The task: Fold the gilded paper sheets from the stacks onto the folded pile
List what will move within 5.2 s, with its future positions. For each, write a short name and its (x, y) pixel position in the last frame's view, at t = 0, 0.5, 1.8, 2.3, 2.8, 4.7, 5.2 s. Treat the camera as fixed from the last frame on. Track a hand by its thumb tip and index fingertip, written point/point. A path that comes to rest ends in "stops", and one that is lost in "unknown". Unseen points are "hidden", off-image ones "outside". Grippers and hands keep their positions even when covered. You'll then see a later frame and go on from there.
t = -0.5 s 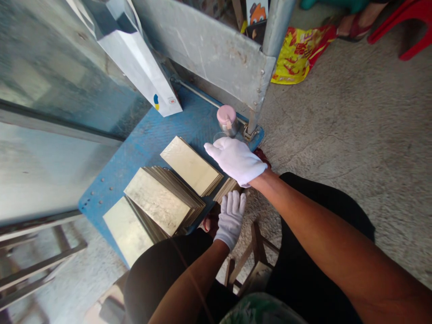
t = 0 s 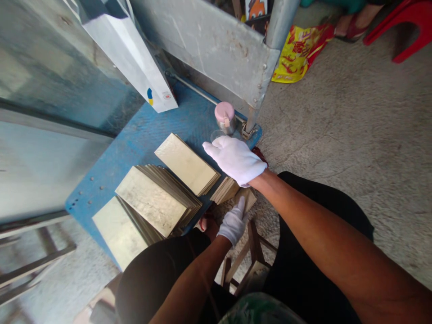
gilded paper sheet: hidden (234, 200) (190, 182) (188, 175) (169, 167) (182, 161) (182, 161)
right hand: (203, 143)/(214, 157) (198, 157)/(214, 167) (198, 152)/(212, 171) unknown

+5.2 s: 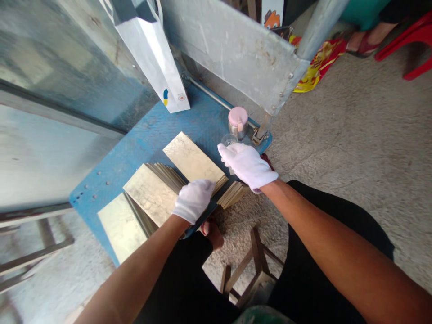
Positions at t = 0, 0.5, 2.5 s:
left hand: (215, 185)/(210, 192) (228, 200)/(238, 188) (236, 196)/(238, 185)

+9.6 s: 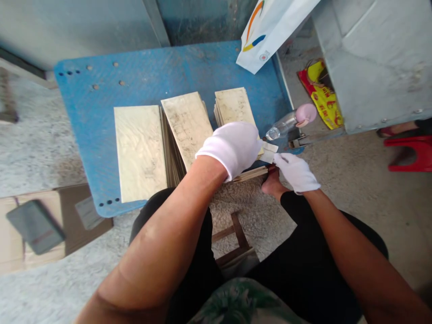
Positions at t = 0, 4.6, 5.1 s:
left hand: (258, 143)/(250, 146) (276, 100)/(288, 107) (251, 78)/(267, 82)

